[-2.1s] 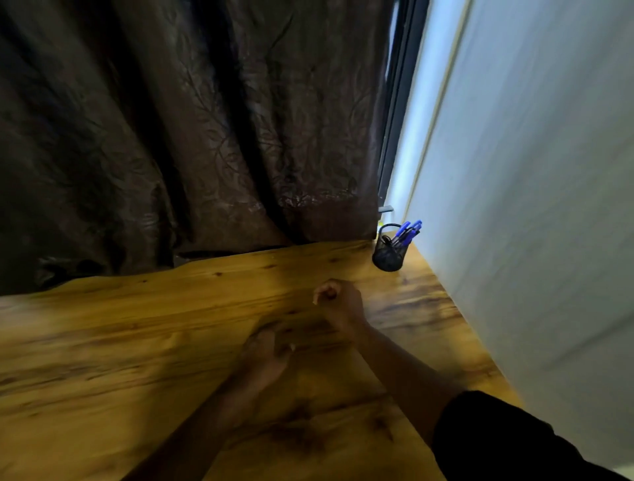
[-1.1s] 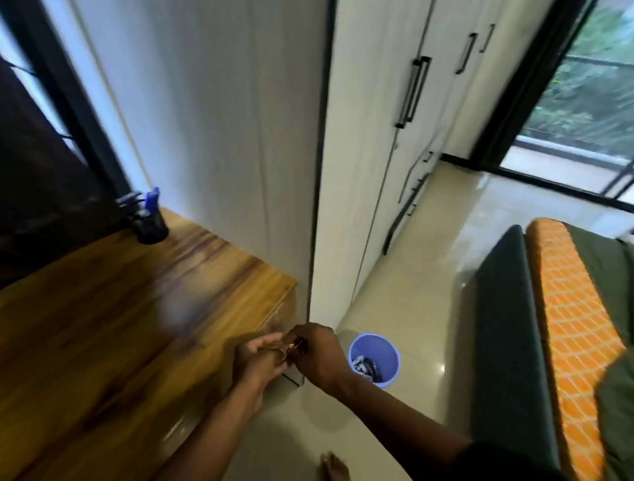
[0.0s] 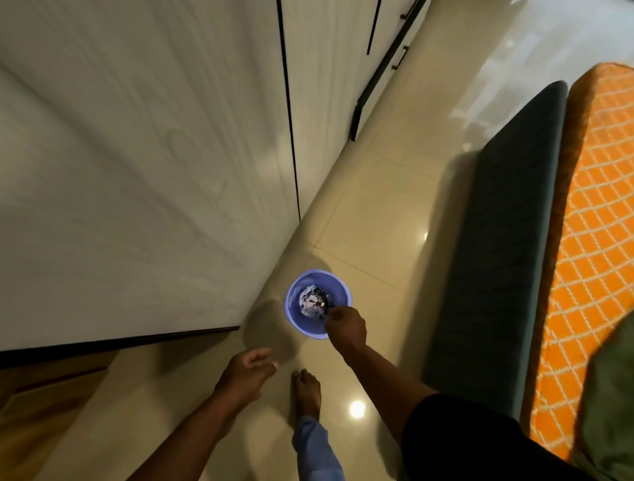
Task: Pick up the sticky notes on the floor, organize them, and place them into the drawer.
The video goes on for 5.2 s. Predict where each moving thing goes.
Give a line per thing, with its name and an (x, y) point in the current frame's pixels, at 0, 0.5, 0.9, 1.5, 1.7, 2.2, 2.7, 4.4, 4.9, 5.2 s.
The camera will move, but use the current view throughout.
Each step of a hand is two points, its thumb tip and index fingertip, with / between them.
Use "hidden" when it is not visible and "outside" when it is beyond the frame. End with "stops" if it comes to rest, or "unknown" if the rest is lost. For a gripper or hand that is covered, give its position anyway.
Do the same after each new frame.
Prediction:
left hand: (276, 366)/(274, 353) (181, 478)/(173, 443) outside outside outside outside outside outside outside unknown
right hand: (331, 328)/(325, 318) (220, 401)/(227, 396) outside outside outside outside outside outside outside outside

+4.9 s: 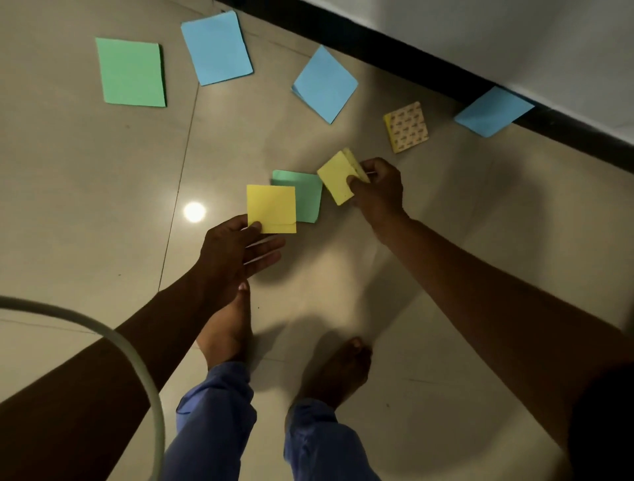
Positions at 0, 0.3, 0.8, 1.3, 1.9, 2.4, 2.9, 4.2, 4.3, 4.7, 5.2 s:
yellow sticky note pad: (271, 208) (276, 234) (285, 279) (220, 243) (130, 231) (182, 240) (200, 253) (243, 257) (241, 255) (234, 244) (238, 254)
yellow sticky note pad: (343, 177) (298, 247) (257, 276) (202, 252) (97, 237) (155, 245) (183, 262) (231, 265) (228, 262) (222, 250) (228, 261)
green sticky note pad: (300, 194) (300, 194) (300, 194) (300, 194) (300, 194) (289, 199) (283, 215) (255, 260) (252, 257) (245, 246) (251, 256)
blue sticky note pad: (325, 84) (325, 84) (325, 84) (325, 84) (325, 84) (325, 84) (325, 84) (325, 84) (325, 84) (321, 81) (301, 126)
right hand: (348, 180)/(354, 173) (308, 240)/(295, 228) (271, 257)/(271, 248) (215, 235)/(216, 223) (222, 156)/(216, 130) (295, 214)/(301, 164) (295, 210)/(298, 192) (305, 162)/(306, 147) (313, 143)/(316, 122) (323, 118)/(330, 108) (313, 154)/(323, 155)

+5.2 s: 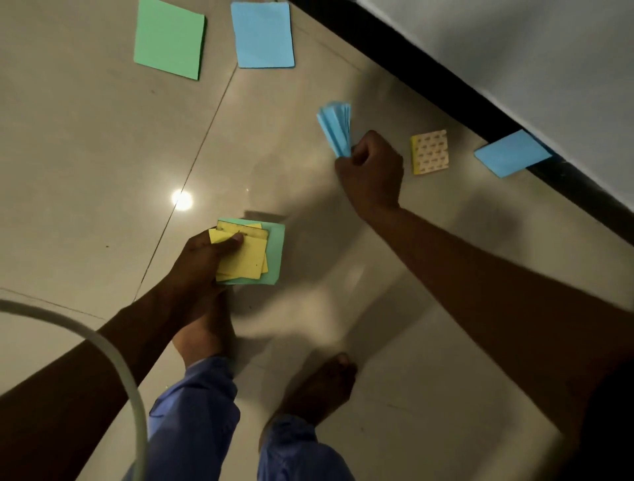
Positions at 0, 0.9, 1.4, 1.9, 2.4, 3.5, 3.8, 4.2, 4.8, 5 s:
yellow sticky note pad: (245, 248) (258, 258) (230, 251) (239, 237) (206, 212) (113, 178) (158, 194) (171, 184) (155, 184) (162, 186)
yellow sticky note pad: (239, 253) (250, 265) (223, 259) (231, 244) (199, 218) (110, 188) (155, 202) (166, 191) (151, 191) (158, 192)
green sticky note pad: (261, 252) (271, 264) (248, 258) (253, 245) (225, 218) (141, 180) (182, 196) (193, 188) (180, 189) (187, 189)
blue sticky note pad: (336, 129) (301, 249) (284, 251) (274, 244) (230, 199) (136, 151) (171, 163) (190, 159) (172, 158) (174, 158)
green sticky note pad: (169, 39) (169, 39) (169, 39) (169, 39) (169, 39) (172, 119) (194, 173) (195, 156) (182, 157) (187, 157)
blue sticky note pad: (263, 35) (263, 35) (263, 35) (263, 35) (263, 35) (263, 35) (263, 35) (263, 35) (257, 39) (270, 64)
left hand: (241, 236)/(249, 230) (252, 246)/(261, 240) (227, 240)/(233, 233) (233, 228)/(238, 219) (199, 198)/(196, 193) (108, 169)/(107, 159) (151, 186)/(147, 175) (160, 175)/(164, 166) (143, 175)/(149, 166) (151, 179)/(156, 169)
right hand: (346, 159)/(356, 162) (301, 216)/(296, 214) (282, 228)/(265, 217) (250, 200)/(251, 202) (201, 135)/(207, 134) (188, 106)/(170, 88) (169, 145)/(159, 139) (218, 105)/(205, 100) (267, 48)/outside (266, 40)/(268, 23)

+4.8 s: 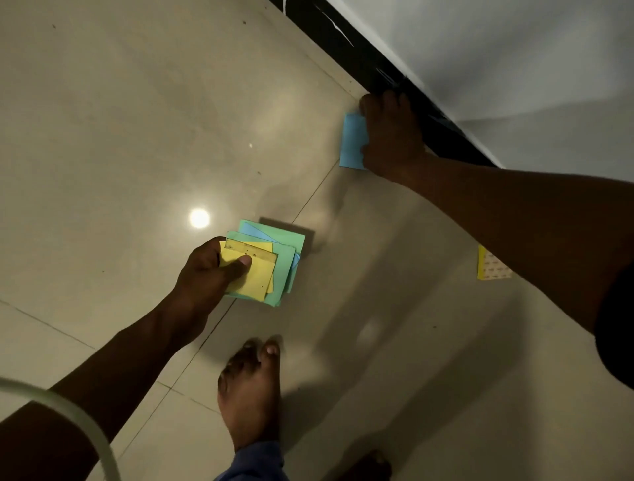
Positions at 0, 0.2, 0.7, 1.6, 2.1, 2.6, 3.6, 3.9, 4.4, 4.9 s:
yellow sticky note pad: (252, 266) (258, 269) (319, 309) (405, 334) (392, 312) (383, 297) (401, 379) (411, 363) (394, 347) (403, 363)
yellow sticky note pad: (247, 272) (253, 275) (312, 316) (398, 342) (382, 318) (372, 303) (395, 382) (404, 367) (387, 351) (393, 370)
green sticky note pad: (269, 270) (276, 272) (335, 313) (416, 337) (401, 315) (392, 300) (413, 392) (423, 375) (406, 358) (416, 373)
blue sticky note pad: (270, 242) (274, 243) (327, 279) (392, 304) (384, 282) (378, 267) (409, 342) (420, 329) (404, 313) (403, 329)
green sticky note pad: (279, 242) (285, 243) (342, 278) (404, 305) (393, 281) (386, 265) (418, 353) (428, 336) (410, 320) (415, 332)
blue sticky note pad: (359, 142) (367, 166) (384, 266) (433, 339) (416, 323) (405, 312) (421, 394) (430, 376) (415, 360) (424, 373)
blue sticky note pad: (579, 277) (579, 277) (579, 277) (579, 277) (557, 289) (532, 303) (435, 402) (443, 379) (428, 362) (439, 374)
yellow sticky note pad with patterned backing: (493, 265) (493, 265) (493, 265) (493, 265) (493, 265) (493, 265) (493, 265) (493, 265) (496, 260) (499, 308)
left hand: (245, 257)/(249, 247) (252, 263)/(255, 251) (313, 306)/(321, 288) (407, 334)/(401, 313) unknown
right hand: (368, 152)/(371, 111) (372, 150)/(377, 136) (401, 284)/(413, 270) (441, 369)/(429, 366) unknown

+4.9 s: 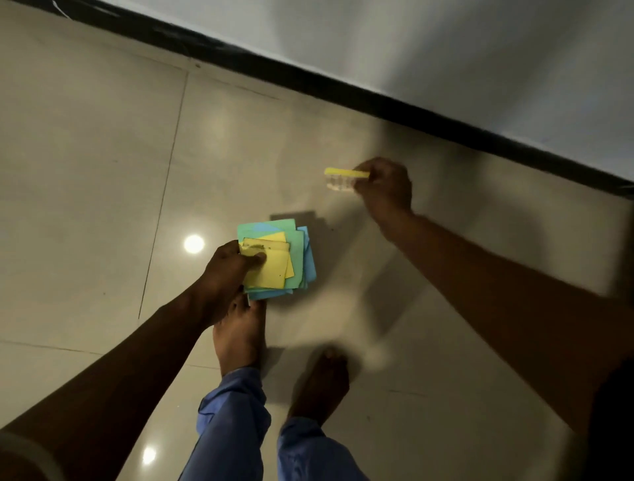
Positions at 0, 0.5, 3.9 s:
yellow sticky note pad: (272, 256) (309, 173) hidden
yellow sticky note pad: (265, 265) (287, 206) hidden
green sticky note pad: (287, 260) (351, 204) hidden
green sticky note pad: (274, 228) (288, 47) hidden
yellow sticky note pad with patterned backing: (346, 178) (535, 83) hidden
left hand: (263, 255)/(266, 245) (302, 170)/(272, 103) unknown
right hand: (353, 184)/(354, 178) (552, 114)/(579, 51) unknown

